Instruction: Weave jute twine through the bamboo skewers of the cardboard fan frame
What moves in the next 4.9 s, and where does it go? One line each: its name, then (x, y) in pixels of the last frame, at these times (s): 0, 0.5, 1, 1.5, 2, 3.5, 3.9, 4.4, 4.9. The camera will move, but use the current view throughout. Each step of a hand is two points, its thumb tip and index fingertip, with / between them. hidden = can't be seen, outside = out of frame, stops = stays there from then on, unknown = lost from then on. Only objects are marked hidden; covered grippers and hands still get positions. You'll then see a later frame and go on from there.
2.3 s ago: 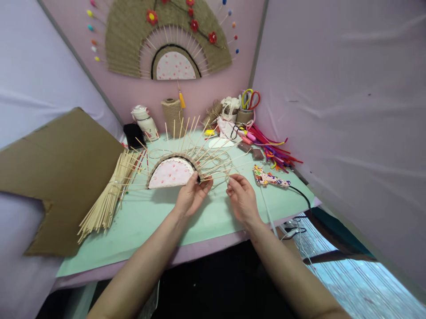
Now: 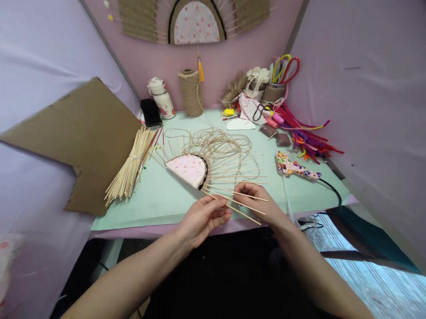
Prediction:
loose jute twine: (218, 149) (220, 149) (220, 148) (222, 148) (220, 147) (225, 146) stops
left hand: (226, 200)/(224, 200) (227, 201)/(227, 201) (228, 202)/(224, 199) (226, 200)/(224, 198) (222, 203)/(223, 203) (220, 192)/(224, 195) stops
right hand: (233, 196)/(236, 197) (235, 195)/(237, 197) (235, 195)/(238, 197) (235, 194)/(238, 196) (234, 193)/(237, 195) (250, 204)/(250, 207) (264, 212)/(261, 213) (272, 199)/(270, 201) (255, 202)/(258, 210)

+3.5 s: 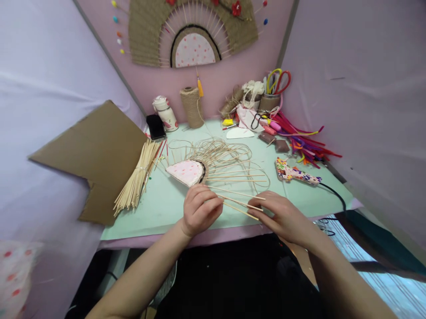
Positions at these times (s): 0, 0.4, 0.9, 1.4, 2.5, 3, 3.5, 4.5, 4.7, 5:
right hand: (250, 210)/(250, 213) (262, 217)/(260, 219) (269, 204)/(267, 206) (254, 208)/(258, 216) (236, 205)/(232, 190) (233, 204)/(230, 192) (232, 203)/(230, 192) (232, 198)/(230, 186) (231, 196)/(229, 189) (233, 197)/(233, 197)

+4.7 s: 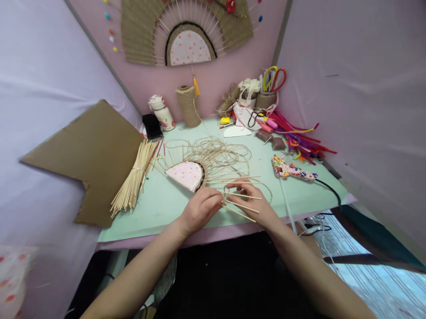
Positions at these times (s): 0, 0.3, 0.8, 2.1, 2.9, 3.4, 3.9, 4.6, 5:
cardboard fan frame with bamboo skewers: (188, 174) (188, 173) (187, 173) (172, 100) (153, 103) (154, 105) (157, 103) (162, 109) (162, 107)
loose jute twine: (222, 155) (222, 156) (221, 156) (196, 143) (179, 162) (183, 164) (184, 162) (189, 161) (188, 161)
left hand: (221, 204)/(225, 199) (219, 199)/(223, 194) (217, 198)/(222, 193) (182, 20)/(178, 4) (150, 10)/(141, 3) (148, 12)/(144, 8) (153, 14)/(149, 4) (153, 20)/outside outside
right hand: (229, 195)/(227, 188) (230, 195)/(230, 196) (227, 194)/(230, 195) (211, 38)/(210, 31) (151, 8)/outside (158, 12)/outside outside (154, 2)/(154, 9) (166, 4)/(154, 3)

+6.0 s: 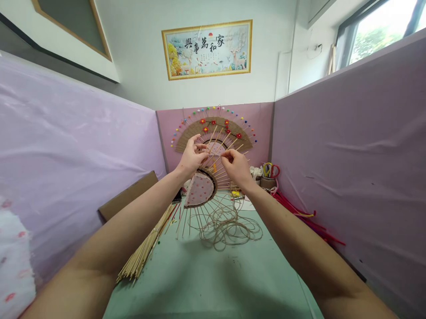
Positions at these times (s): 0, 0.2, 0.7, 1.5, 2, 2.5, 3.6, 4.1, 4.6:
cardboard fan frame with bamboo skewers: (202, 188) (203, 188) (201, 188) (208, 182) (210, 192) (194, 198) (196, 244) (197, 249) (204, 244)
colorful patterned hot glue gun: hidden hidden hidden hidden (296, 253) (296, 253) (303, 257) (292, 270) (278, 288)
left hand: (210, 154)/(201, 135) (212, 154)/(203, 135) (209, 154)/(202, 138) (222, 167)/(228, 156) (211, 193)/(228, 186) (203, 220)/(216, 216) (209, 281)/(227, 270) (224, 304)/(230, 300) (235, 275)/(241, 276)
right hand: (223, 158)/(221, 158) (227, 153)/(226, 155) (224, 154)/(225, 155) (236, 160)/(237, 161) (246, 198)/(248, 201) unknown

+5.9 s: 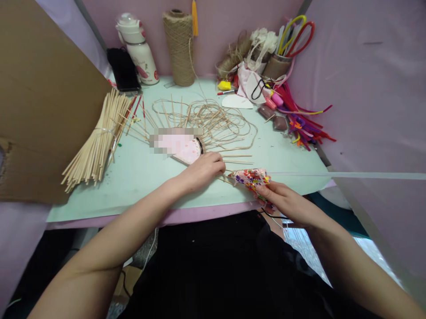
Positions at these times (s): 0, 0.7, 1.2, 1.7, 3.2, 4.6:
colorful patterned hot glue gun: (252, 178) (246, 176) (245, 176) (245, 175) (285, 166) (301, 162)
left hand: (223, 172)/(223, 175) (221, 171)/(222, 175) (221, 171)/(222, 176) (222, 170)/(222, 175) (226, 166)/(225, 172) (203, 170)/(210, 160)
right hand: (255, 185)/(262, 200) (249, 183)/(259, 198) (248, 182)/(261, 198) (248, 182)/(260, 197) (283, 175)/(279, 172) (245, 185)/(246, 186)

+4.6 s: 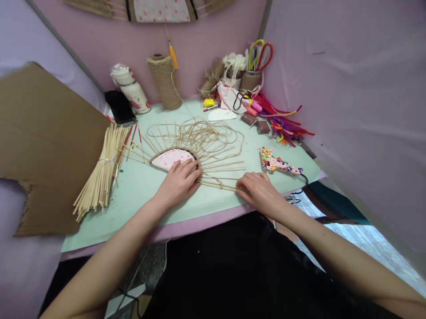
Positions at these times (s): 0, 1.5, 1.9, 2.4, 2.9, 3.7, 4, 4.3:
left hand: (198, 181)/(203, 171) (207, 185)/(211, 189) (207, 184)/(213, 188) (202, 184)/(212, 182) (202, 187)/(210, 186) (217, 199)/(215, 193) stops
right hand: (238, 189)/(239, 190) (230, 178)/(224, 187) (238, 174)/(223, 179) (256, 197)/(254, 193) (254, 194)/(249, 189) (250, 201)/(246, 197) (252, 198)/(244, 200) (248, 200)/(242, 200)

